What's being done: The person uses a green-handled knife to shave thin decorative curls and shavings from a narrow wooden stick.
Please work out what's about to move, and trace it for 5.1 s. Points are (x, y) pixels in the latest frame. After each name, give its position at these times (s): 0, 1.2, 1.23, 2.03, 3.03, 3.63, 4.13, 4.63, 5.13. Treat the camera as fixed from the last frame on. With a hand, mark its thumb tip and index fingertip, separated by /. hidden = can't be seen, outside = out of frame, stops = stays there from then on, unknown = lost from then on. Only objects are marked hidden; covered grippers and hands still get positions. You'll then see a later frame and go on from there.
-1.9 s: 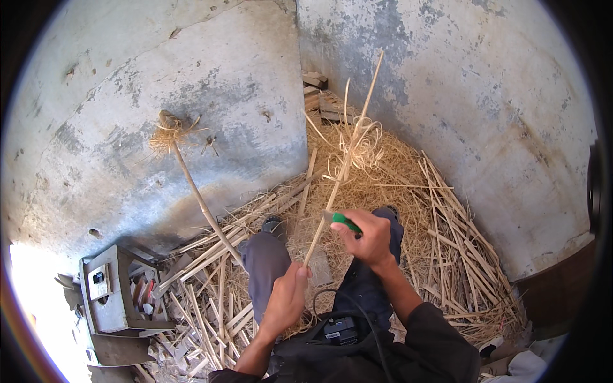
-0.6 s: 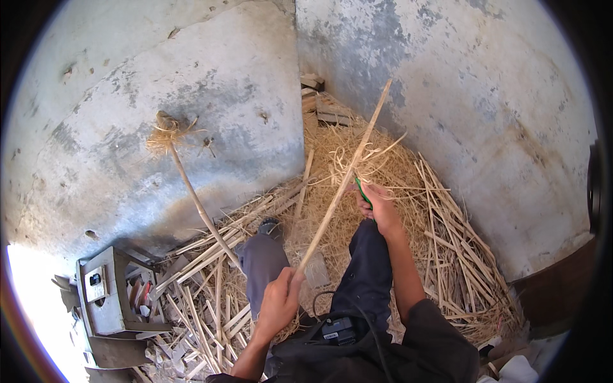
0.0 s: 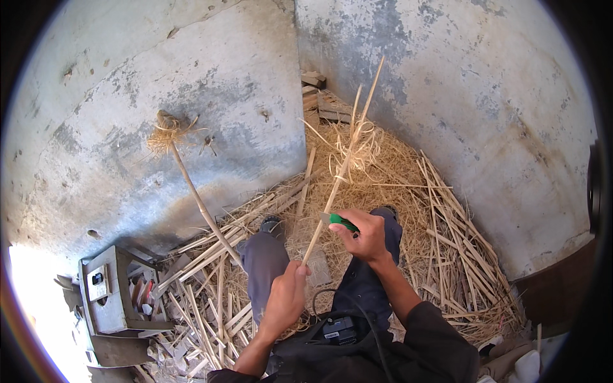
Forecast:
green-handled utility knife: (339, 220) (343, 204) (362, 195) (348, 209) (331, 240) (342, 218) (361, 199) (334, 236) (363, 206)
flat pale wooden stick with curled shavings: (340, 178) (335, 183) (341, 191) (346, 175) (343, 163) (341, 171) (351, 179) (345, 166) (351, 181)
left hand: (301, 267)/(307, 273) (302, 278)/(303, 281) (303, 280)/(304, 284) (303, 271)/(304, 268) (304, 267)/(302, 263) (303, 271)/(301, 270) (307, 277)/(305, 277) (301, 271)/(306, 273) (305, 277)/(306, 280)
right hand: (330, 225)/(336, 215) (342, 197)/(347, 191) (347, 192)/(351, 187) (346, 216)/(342, 210) (321, 250)/(326, 232) (330, 230)/(336, 217) (360, 201)/(357, 196) (326, 245)/(332, 227) (353, 209)/(359, 201)

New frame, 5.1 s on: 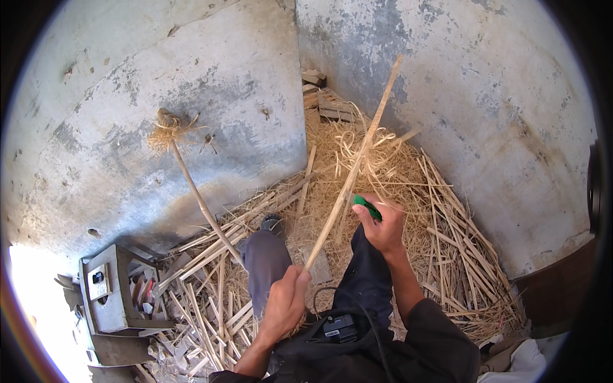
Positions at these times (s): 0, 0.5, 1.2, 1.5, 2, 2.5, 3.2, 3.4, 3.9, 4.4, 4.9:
green-handled utility knife: (363, 203) (334, 238) (332, 239) (333, 234) (380, 189) (352, 210) (329, 232) (336, 225) (335, 211) (373, 191) (386, 163)
flat pale wooden stick with curled shavings: (351, 178) (346, 166) (344, 162) (342, 164) (349, 177) (329, 153) (221, 158) (220, 165) (223, 174) (252, 186) (277, 199)
left hand: (305, 275)/(306, 277) (304, 268)/(301, 268) (305, 269)/(300, 267) (302, 268)/(299, 268) (298, 277)/(297, 279) (302, 255)/(303, 267) (289, 217)/(304, 217) (284, 214)/(287, 214) (282, 210)/(289, 193) (227, 185)/(230, 177) (237, 216)/(250, 200)
right hand: (353, 206)/(359, 199) (327, 247)/(332, 231) (324, 248)/(329, 231) (325, 243)/(331, 227) (367, 187)/(370, 182) (340, 215)/(339, 203) (318, 243)/(321, 223) (321, 232)/(323, 223) (322, 219)/(326, 212) (358, 201)/(359, 195) (372, 175)/(371, 172)

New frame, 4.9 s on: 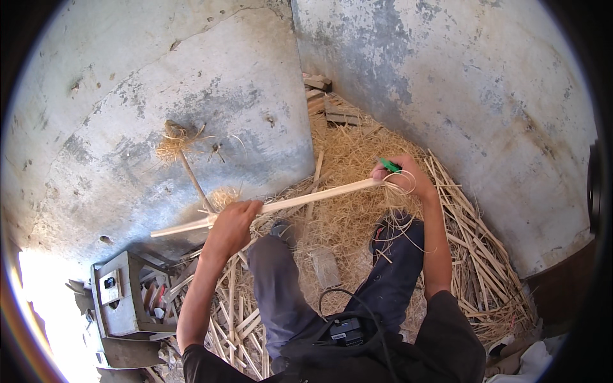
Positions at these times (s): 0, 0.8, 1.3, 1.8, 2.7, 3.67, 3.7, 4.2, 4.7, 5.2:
green-handled utility knife: (389, 166) (411, 190) (353, 204) (359, 203) (336, 234) (334, 232) (334, 232) (336, 230) (353, 210) (346, 209)
flat pale wooden stick with curled shavings: (283, 205) (300, 194) (334, 200) (338, 202) (327, 208) (324, 207) (324, 207) (324, 207) (325, 222) (318, 220)
left hand: (244, 222)/(257, 206) (295, 246)/(296, 214) (315, 262)/(320, 223) (325, 261)/(320, 242) (314, 246)/(314, 232) (310, 248)/(309, 238) (309, 249)/(309, 238) (307, 250)/(308, 243) (310, 260)/(308, 254) (303, 262)/(301, 257)
right hand: (375, 178)/(375, 175) (397, 190)/(392, 179) (331, 204)/(326, 195) (335, 207)/(329, 199) (326, 242)/(334, 226) (326, 238)/(334, 222) (326, 238)/(334, 222) (325, 236)/(334, 220) (337, 219)/(346, 206) (337, 214)/(344, 201)

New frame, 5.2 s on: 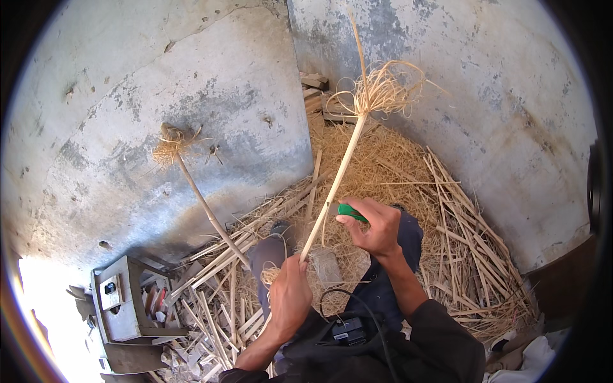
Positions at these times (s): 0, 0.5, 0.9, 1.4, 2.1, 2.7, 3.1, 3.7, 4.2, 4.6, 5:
green-handled utility knife: (347, 210) (351, 199) (353, 194) (374, 160) (357, 207) (333, 241) (333, 240) (342, 230) (346, 221) (347, 211) (355, 194)
flat pale wooden stick with curled shavings: (319, 222) (318, 222) (317, 229) (319, 244) (320, 221) (326, 214) (323, 214) (323, 216) (322, 218) (318, 227) (316, 233)
left hand: (305, 264)/(303, 260) (303, 268)/(300, 265) (300, 274)/(299, 269) (304, 285)/(302, 281) (303, 261)/(301, 253) (307, 255)/(302, 245) (308, 255)/(301, 249) (311, 259)/(305, 254) (310, 260)/(305, 256) (306, 267)/(301, 264) (305, 273)/(300, 270)
right hand: (338, 216)/(345, 202) (342, 203)/(349, 190) (344, 198)/(350, 186) (374, 160)/(366, 165) (348, 214)/(351, 206) (323, 249)/(333, 235) (322, 248)/(332, 233) (330, 237)/(339, 224) (335, 228)/(344, 215) (337, 216)/(346, 204) (346, 197)/(354, 187)

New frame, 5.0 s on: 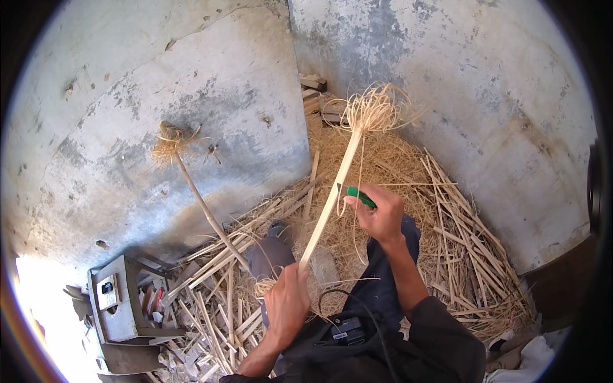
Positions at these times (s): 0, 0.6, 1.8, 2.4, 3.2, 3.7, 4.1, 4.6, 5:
green-handled utility knife: (355, 193) (377, 167) (350, 203) (353, 196) (355, 197) (336, 233) (335, 234) (345, 212) (383, 160)
flat pale wooden stick with curled shavings: (316, 233) (320, 242) (320, 217) (326, 225) (322, 213) (320, 207) (318, 209) (322, 216) (335, 235)
left hand: (305, 273)/(300, 270) (304, 281)/(302, 279) (303, 268)/(323, 270) (283, 253)/(298, 245) (321, 259)/(311, 245) (319, 257)/(310, 243) (315, 257)/(307, 246) (315, 264)/(310, 257) (326, 278)/(321, 272)
right hand: (347, 197)/(354, 187) (367, 164)/(369, 161) (329, 213)/(320, 207) (329, 210)/(321, 202) (344, 203)/(337, 189) (328, 244)/(333, 227) (326, 243)/(330, 224) (334, 219)/(339, 205) (373, 152)/(376, 145)

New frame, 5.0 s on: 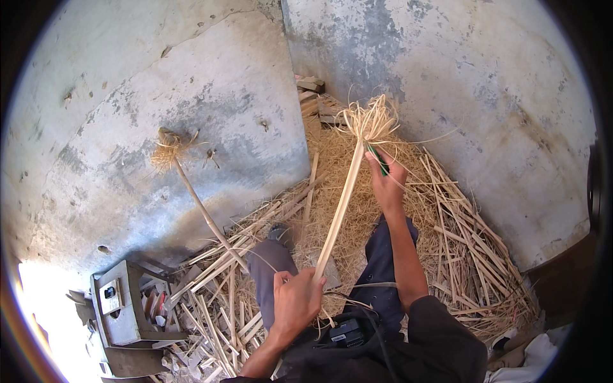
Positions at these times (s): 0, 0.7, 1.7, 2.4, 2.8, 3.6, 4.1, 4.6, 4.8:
green-handled utility knife: (378, 161) (324, 234) (323, 239) (326, 232) (393, 178) (375, 199) (411, 185) (340, 216) (338, 214)
flat pale wooden stick with curled shavings: (331, 237) (302, 215) (308, 214) (309, 215) (340, 246) (297, 231) (286, 226) (306, 229) (306, 231)
left hand: (323, 280)/(318, 274) (298, 258)/(294, 248) (301, 260)/(294, 254) (301, 261)/(297, 256) (311, 296)/(308, 290) (293, 271)/(288, 267) (285, 265)/(279, 261) (298, 271)/(292, 267) (298, 274)/(293, 269)
right hand: (368, 154)/(371, 146) (316, 243)/(321, 228) (316, 249)/(320, 230) (318, 240)/(326, 225) (377, 168)/(379, 165) (362, 201)/(367, 193) (408, 191)/(401, 187) (331, 221)/(337, 209) (331, 221)/(337, 210)

